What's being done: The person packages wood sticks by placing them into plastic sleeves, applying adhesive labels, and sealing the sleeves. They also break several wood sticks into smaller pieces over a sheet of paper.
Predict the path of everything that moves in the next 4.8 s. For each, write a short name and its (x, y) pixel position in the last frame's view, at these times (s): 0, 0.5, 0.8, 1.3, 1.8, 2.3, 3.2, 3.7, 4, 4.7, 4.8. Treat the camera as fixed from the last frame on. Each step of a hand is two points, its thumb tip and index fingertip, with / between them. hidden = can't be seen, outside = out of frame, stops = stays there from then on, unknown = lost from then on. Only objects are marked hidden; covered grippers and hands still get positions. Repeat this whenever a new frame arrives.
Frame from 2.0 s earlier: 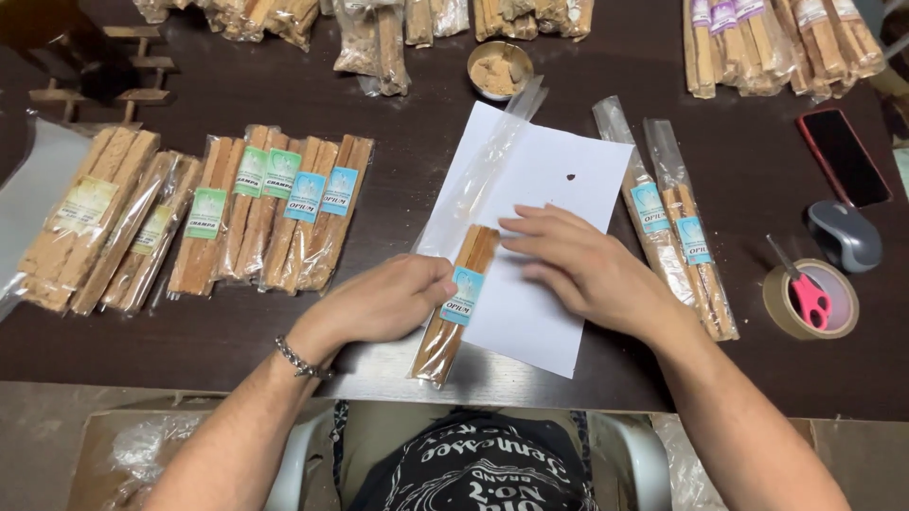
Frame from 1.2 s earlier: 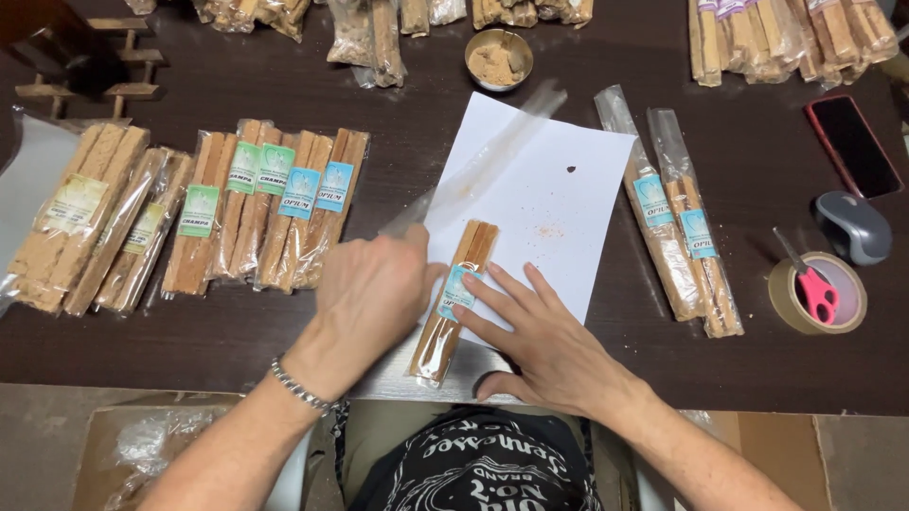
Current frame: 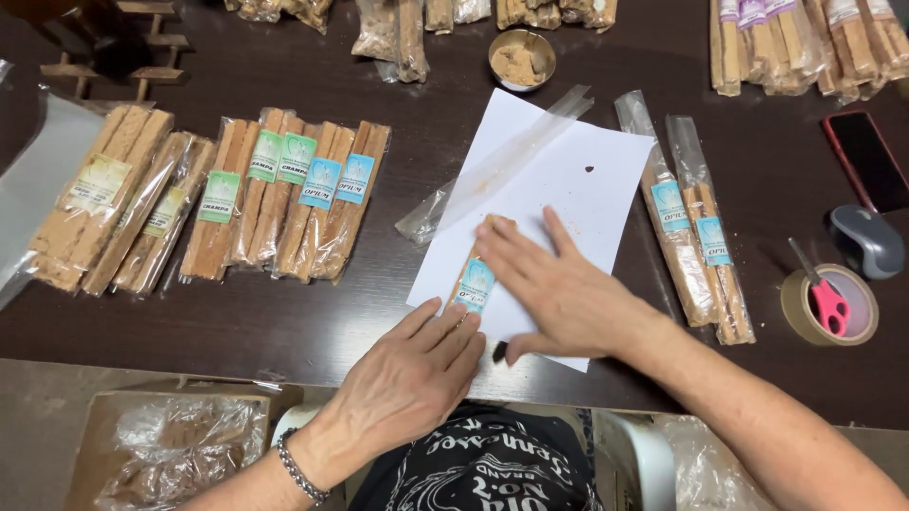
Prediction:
short blue-labelled packet of sticks: (470, 291) (470, 294) (469, 293) (467, 293) (467, 295) (326, 194) (326, 186) stops
empty clear plastic sleeve: (490, 166) (490, 166) (490, 166) (490, 166) (490, 166) (490, 166) (490, 166) (490, 166) (490, 166) (389, 172) (364, 175)
blue-labelled sleeve with two sticks: (712, 234) (712, 234) (712, 234) (712, 234) (712, 234) (712, 234) (712, 234) (712, 234) (712, 234) (723, 249) (720, 249)
left hand: (474, 367)/(478, 338) (462, 354)/(473, 343) (462, 353)/(470, 346) (483, 310)/(465, 307) (473, 320)/(448, 297) (341, 205)/(287, 181) (405, 444)/(407, 400) (526, 412)/(511, 359) (546, 382)/(538, 341) (359, 215)/(361, 192) (330, 214)/(331, 188)
right hand: (497, 360)/(477, 244) (511, 388)/(460, 273) (507, 362)/(478, 242) (486, 295)/(458, 271) (492, 323)/(468, 254) (529, 407)/(503, 361) (521, 469)/(443, 428) (741, 331)/(734, 285) (741, 296)/(756, 259) (710, 270)/(728, 282) (709, 270)/(726, 282)

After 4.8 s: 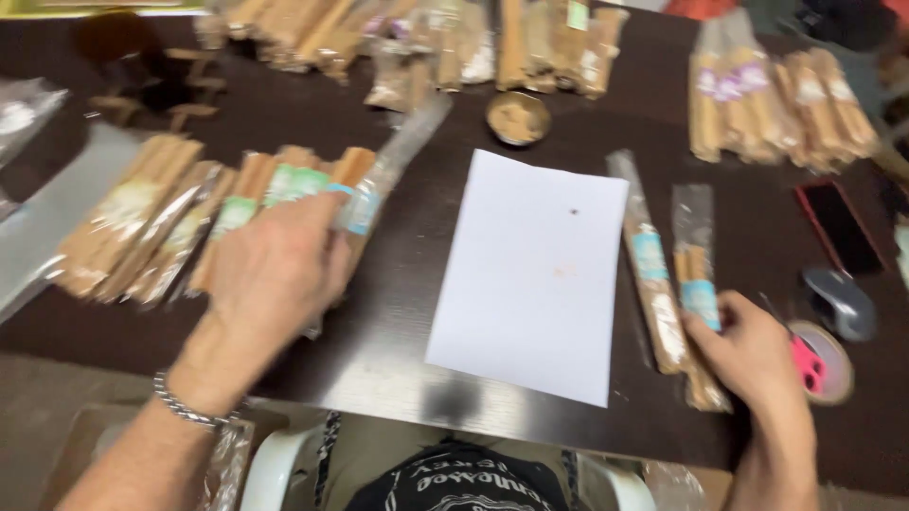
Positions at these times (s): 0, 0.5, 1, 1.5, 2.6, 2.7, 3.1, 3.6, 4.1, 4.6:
blue-labelled sleeve with two sticks: (697, 297) (712, 302) (667, 278) (521, 284) (656, 278) (691, 279) (682, 271) stops
blue-labelled sleeve with crumbly sticks: (650, 263) (650, 263) (650, 263) (650, 263) (743, 283) (730, 281) (587, 271) (562, 269) (532, 279) (509, 276)
left hand: (334, 236)/(337, 212) outside (297, 267)/(281, 237) (537, 295)/(539, 297) (652, 276)/(624, 239) (680, 308)/(655, 253) (584, 383)/(593, 335) (467, 361)/(468, 319) (404, 327)/(389, 322) (378, 303)/(368, 297)
right hand: (687, 316)/(703, 329) (700, 319)/(716, 325) (648, 313)/(656, 299) (552, 331)/(569, 291) (725, 327)/(730, 311) (704, 324)/(719, 305) (628, 280)/(610, 249) (594, 266)/(594, 225) (566, 283)/(574, 242) (577, 255)/(560, 251)

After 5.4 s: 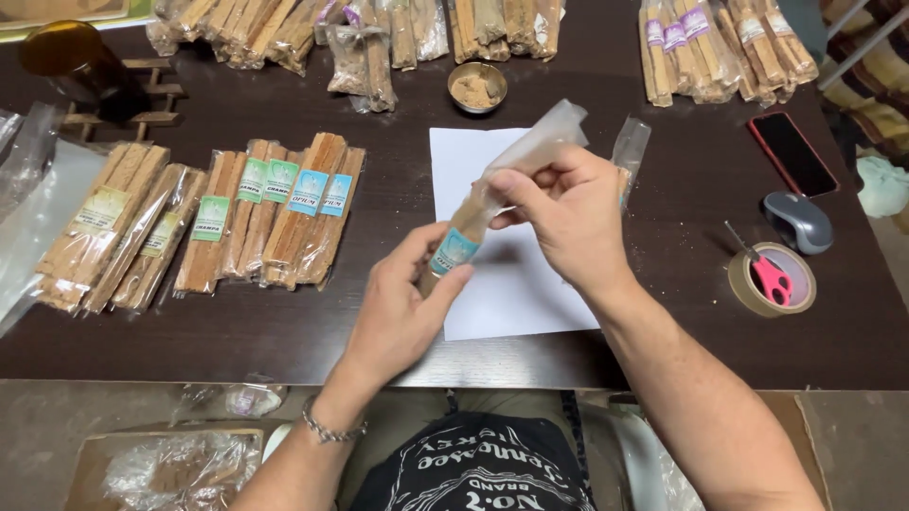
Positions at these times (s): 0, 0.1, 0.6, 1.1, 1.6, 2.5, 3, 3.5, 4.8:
blue-labelled sleeve with crumbly sticks: (466, 236) (475, 241) (475, 249) (424, 201) (437, 205) (468, 211) (459, 212) (473, 201) (494, 202)
left hand: (470, 279)/(458, 231) (466, 279)/(479, 244) (452, 281)/(488, 260) (438, 231)/(453, 196) (435, 204)/(477, 176) (458, 218)/(502, 205) (445, 213)/(487, 207) (464, 204)/(490, 191) (518, 241)/(510, 206)
right hand: (496, 172)/(507, 170) (501, 160)/(514, 171) (523, 124)/(513, 171) (451, 336)/(455, 300) (469, 341)/(500, 306) (493, 357)/(493, 383) (557, 304)/(583, 254) (493, 336)/(479, 331) (532, 352)/(530, 300)

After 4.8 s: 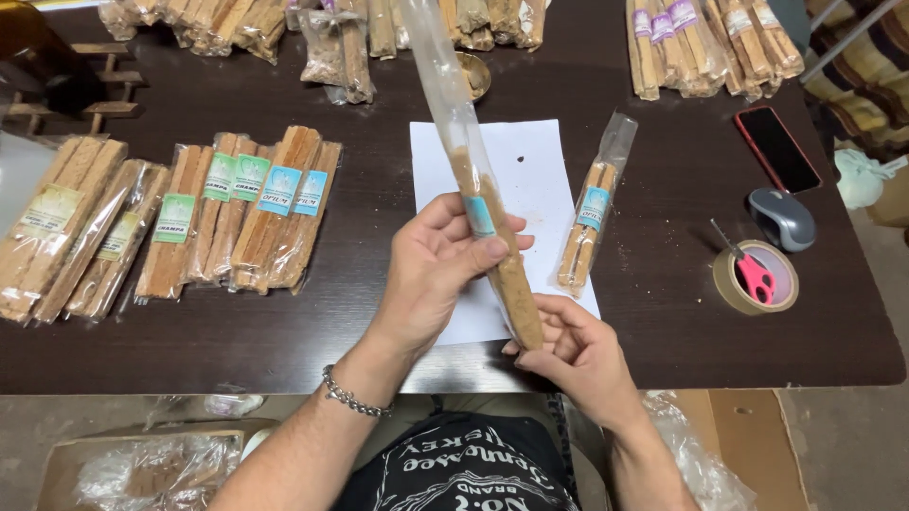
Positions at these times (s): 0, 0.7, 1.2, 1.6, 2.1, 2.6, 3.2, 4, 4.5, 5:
blue-labelled sleeve with crumbly sticks: (480, 203) (490, 214) (494, 222) (491, 224) (499, 233) (493, 242) (504, 248) (507, 257) stops
left hand: (505, 246)/(497, 208) (506, 219)/(508, 194) (512, 218)/(511, 196) (512, 213)/(510, 197) (519, 227)/(521, 207) (510, 227)/(516, 207) (523, 244)/(532, 228) (520, 253)/(532, 237) (521, 263)/(536, 241) (534, 302)/(539, 262)
right hand: (520, 357)/(518, 303) (539, 345)/(523, 370) (534, 345)/(522, 368) (532, 335)/(510, 358) (519, 337)/(493, 351) (512, 360)/(497, 361) (527, 345)/(495, 348) (527, 328)/(504, 361) (525, 330)/(502, 370) (527, 332)/(502, 379)

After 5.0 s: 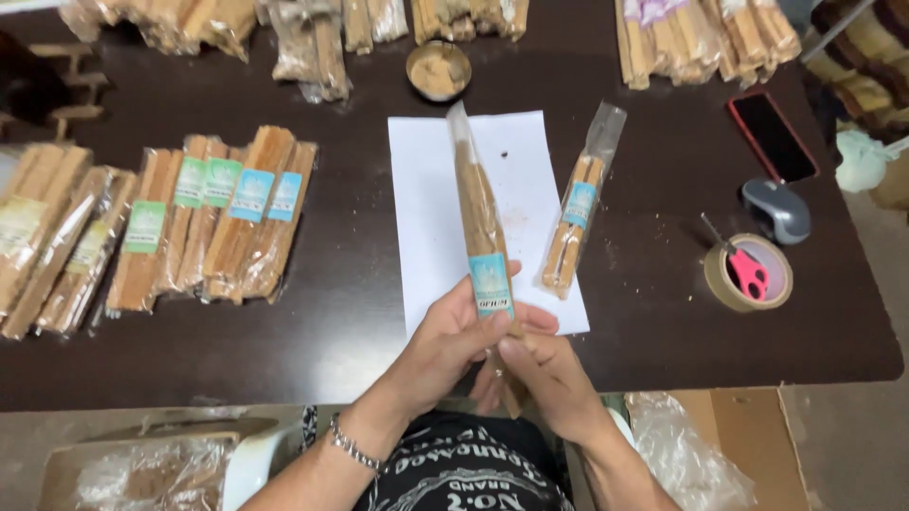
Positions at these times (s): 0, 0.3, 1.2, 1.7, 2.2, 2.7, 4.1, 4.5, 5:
blue-labelled sleeve with crumbly sticks: (487, 267) (475, 264) (459, 307) (451, 331) (448, 337) (455, 356) (473, 362) stops
left hand: (508, 311)/(519, 266) (477, 313)/(486, 269) (436, 340)/(445, 371) (449, 378)/(464, 420) (440, 373)/(466, 412) (445, 384)/(447, 447) (462, 378)/(464, 422) (467, 377)/(474, 416) (473, 377)/(464, 421)
right hand: (505, 340)/(481, 388) (532, 328)/(517, 347) (449, 369)/(429, 368) (448, 364)/(463, 420) (458, 382)/(457, 426) (462, 394)/(469, 430) (481, 394)/(495, 423) (479, 393)/(485, 415) (482, 395)/(504, 430)

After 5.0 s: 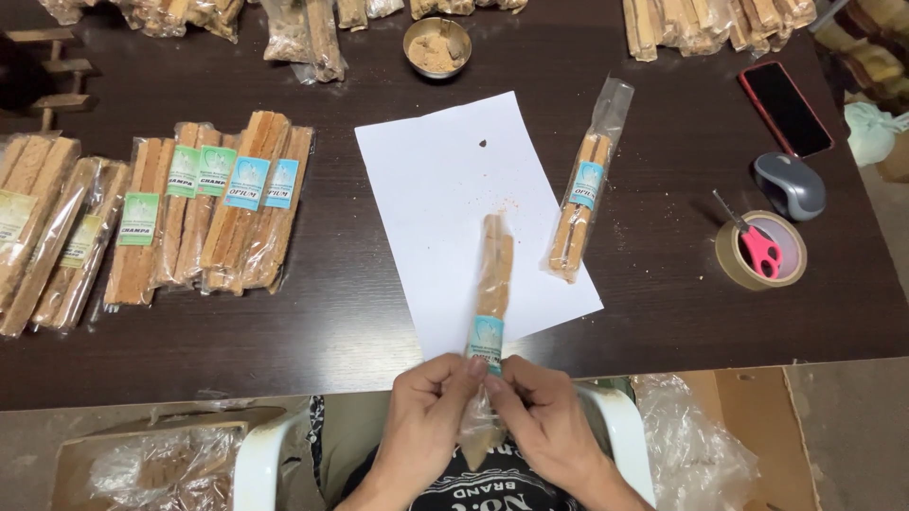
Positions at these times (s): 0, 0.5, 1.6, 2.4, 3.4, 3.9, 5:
blue-labelled sleeve with crumbly sticks: (484, 345) (483, 341) (479, 345) (482, 346) (472, 319) (463, 314) (450, 326)
left hand: (480, 361)/(471, 406) (482, 362)/(475, 405) (476, 359)/(465, 403) (477, 360)/(458, 398) (477, 321)/(458, 363) (478, 303)/(478, 316) (456, 290)/(460, 325)
right hand: (489, 379)/(512, 414) (495, 371)/(503, 400) (489, 375)/(514, 402) (489, 374)/(510, 402) (481, 322)/(480, 357) (472, 301)/(483, 332) (463, 295)/(475, 321)

